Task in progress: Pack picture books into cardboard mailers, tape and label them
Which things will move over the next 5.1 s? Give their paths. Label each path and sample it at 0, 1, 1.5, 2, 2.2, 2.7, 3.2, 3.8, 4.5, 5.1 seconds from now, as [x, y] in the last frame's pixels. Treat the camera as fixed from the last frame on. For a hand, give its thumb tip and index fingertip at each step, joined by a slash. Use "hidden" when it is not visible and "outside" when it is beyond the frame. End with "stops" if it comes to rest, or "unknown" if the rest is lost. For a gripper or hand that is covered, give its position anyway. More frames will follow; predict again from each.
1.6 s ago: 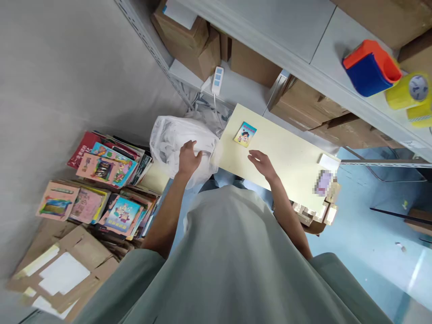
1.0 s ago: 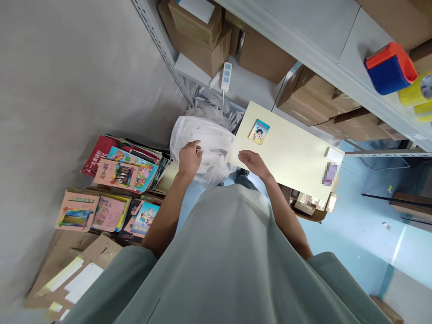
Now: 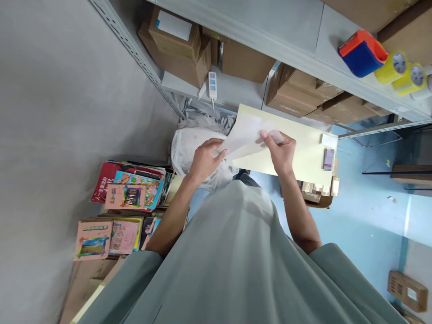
small blue and yellow picture book: [252, 128] [252, 128] [252, 128] [252, 128] [252, 128] [252, 128] [252, 128] [252, 128] [250, 129] [268, 108]
white foam wrapping sheet: [246, 137] [309, 137] [294, 151] [288, 151] [288, 151] [287, 149] [277, 149] stops
right hand: [261, 130]/[258, 140] [366, 121]/[363, 133] [343, 150]/[340, 154] [326, 162]/[325, 165] [324, 162]/[323, 165] [315, 158]/[317, 155] [277, 159]/[282, 149] [281, 157]/[284, 149] [276, 158]/[278, 150] [282, 165]/[283, 157]

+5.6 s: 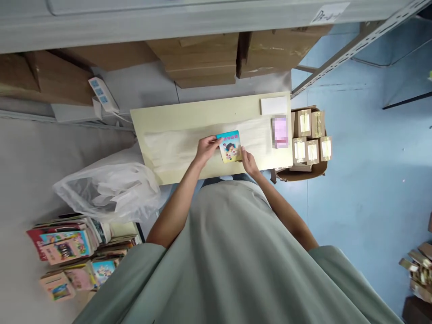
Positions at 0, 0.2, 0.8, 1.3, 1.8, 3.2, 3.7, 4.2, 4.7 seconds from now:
small blue and yellow picture book: [230, 147] [245, 145] [246, 140] [245, 140] [245, 139] [243, 137] [242, 138] [234, 138] [227, 138]
white foam wrapping sheet: [203, 147] [203, 147] [203, 147] [204, 146] [202, 147] [194, 141] [193, 139] [190, 139] [192, 144]
left hand: [225, 137]/[221, 141] [241, 136]/[235, 138] [237, 137]/[235, 133] [237, 136]/[235, 133] [235, 136]/[234, 132] [252, 145]/[242, 142] [246, 149]/[242, 142] [236, 156]/[238, 157] [229, 151]/[231, 158]

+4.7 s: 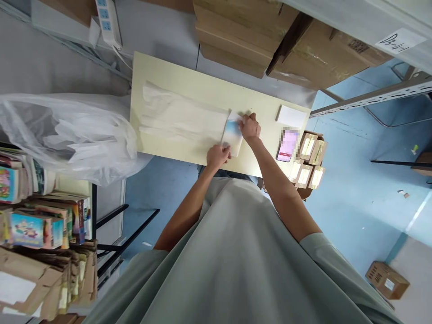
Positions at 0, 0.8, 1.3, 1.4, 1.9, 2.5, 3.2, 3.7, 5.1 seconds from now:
white foam wrapping sheet: [192, 122] [192, 123] [185, 122] [180, 123] [187, 120] [188, 122] [199, 125] [199, 127] [209, 127]
left hand: [230, 145]/[229, 153] [226, 139]/[227, 124] [217, 146]/[219, 124] [210, 151]/[210, 122] [194, 145]/[197, 124] [205, 144]/[214, 130] [193, 146]/[196, 119] unknown
right hand: [239, 120]/[241, 121] [237, 142]/[241, 142] [230, 142]/[231, 140] [224, 141]/[224, 139] [204, 135]/[207, 134] [225, 139]/[228, 140] [206, 137]/[208, 134] [214, 138]/[224, 137] [205, 138]/[208, 135]

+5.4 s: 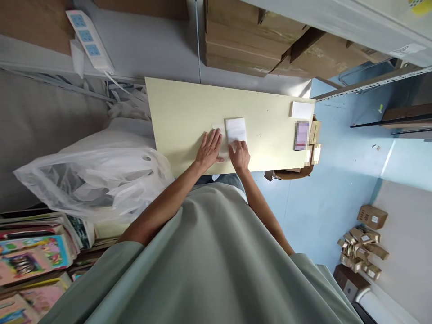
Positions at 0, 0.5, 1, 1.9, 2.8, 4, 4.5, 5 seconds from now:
white foam wrapping sheet: [233, 135] [234, 136] [240, 139] [229, 141] [174, 114] [180, 120] stops
left hand: [228, 161]/[223, 133] [228, 157]/[230, 137] [230, 159]/[231, 141] [225, 158]/[226, 150] [174, 135]/[173, 126] outside outside outside
right hand: [232, 145]/[234, 141] [243, 145]/[245, 144] [252, 148]/[251, 147] [239, 149]/[240, 144] [189, 126]/[191, 123] [173, 310]/[177, 291] outside/[131, 317] outside/[108, 316]

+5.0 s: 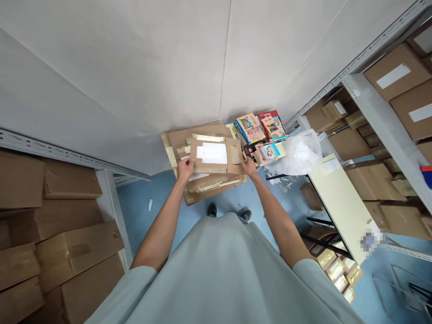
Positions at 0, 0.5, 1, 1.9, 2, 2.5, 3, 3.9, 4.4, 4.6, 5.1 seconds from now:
brown cardboard mailer box with white label: [216, 154] [231, 132] [307, 165] [366, 205] [366, 200] [359, 190] [365, 191] [368, 199] [366, 197] [372, 198] [367, 199]
left hand: [194, 159]/[194, 159] [203, 134]/[200, 132] [291, 154]/[280, 144] [366, 191]/[347, 185] [365, 187]/[348, 183] [355, 178]/[346, 177] [357, 183]/[354, 182] [375, 189]/[354, 186] [368, 186]/[353, 181] [366, 194]/[362, 178] [361, 190]/[360, 188]
right hand: [238, 159]/[241, 157] [262, 149]/[261, 151] [332, 186]/[324, 182] [380, 228]/[371, 225] [378, 222]/[373, 222] [372, 206]/[367, 210] unknown

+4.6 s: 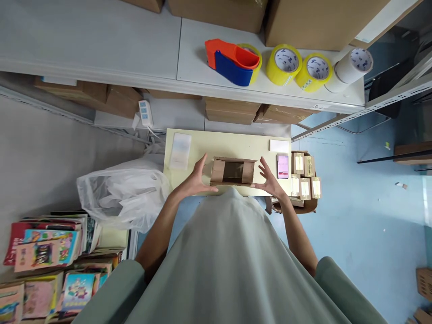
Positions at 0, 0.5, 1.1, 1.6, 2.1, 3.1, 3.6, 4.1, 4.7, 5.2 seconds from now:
brown cardboard mailer box with white label: [233, 171] [234, 171] [232, 160] [233, 168] [237, 174] [231, 167] [227, 167] [227, 167] [217, 167] [218, 163]
orange and blue tape dispenser: [234, 62] [234, 62] [234, 62] [234, 62] [234, 62] [234, 62] [230, 61] [227, 82] [220, 164] [215, 177]
left hand: [218, 188]/[207, 153] [218, 173]/[219, 166] [215, 163]/[215, 157] [217, 169]/[218, 164] [221, 177]/[223, 172] [214, 157]/[214, 152] [221, 72]/[214, 79] [188, 125]/[190, 126] [173, 165]/[179, 154] [175, 174]/[184, 172]
right hand: [251, 185]/[259, 156] [251, 175]/[252, 172] [250, 162]/[249, 159] [250, 170]/[249, 168] [253, 178]/[251, 173] [250, 160]/[251, 156] [229, 68]/[240, 55] [222, 93]/[238, 81] [219, 178]/[226, 162] [218, 190]/[221, 174]

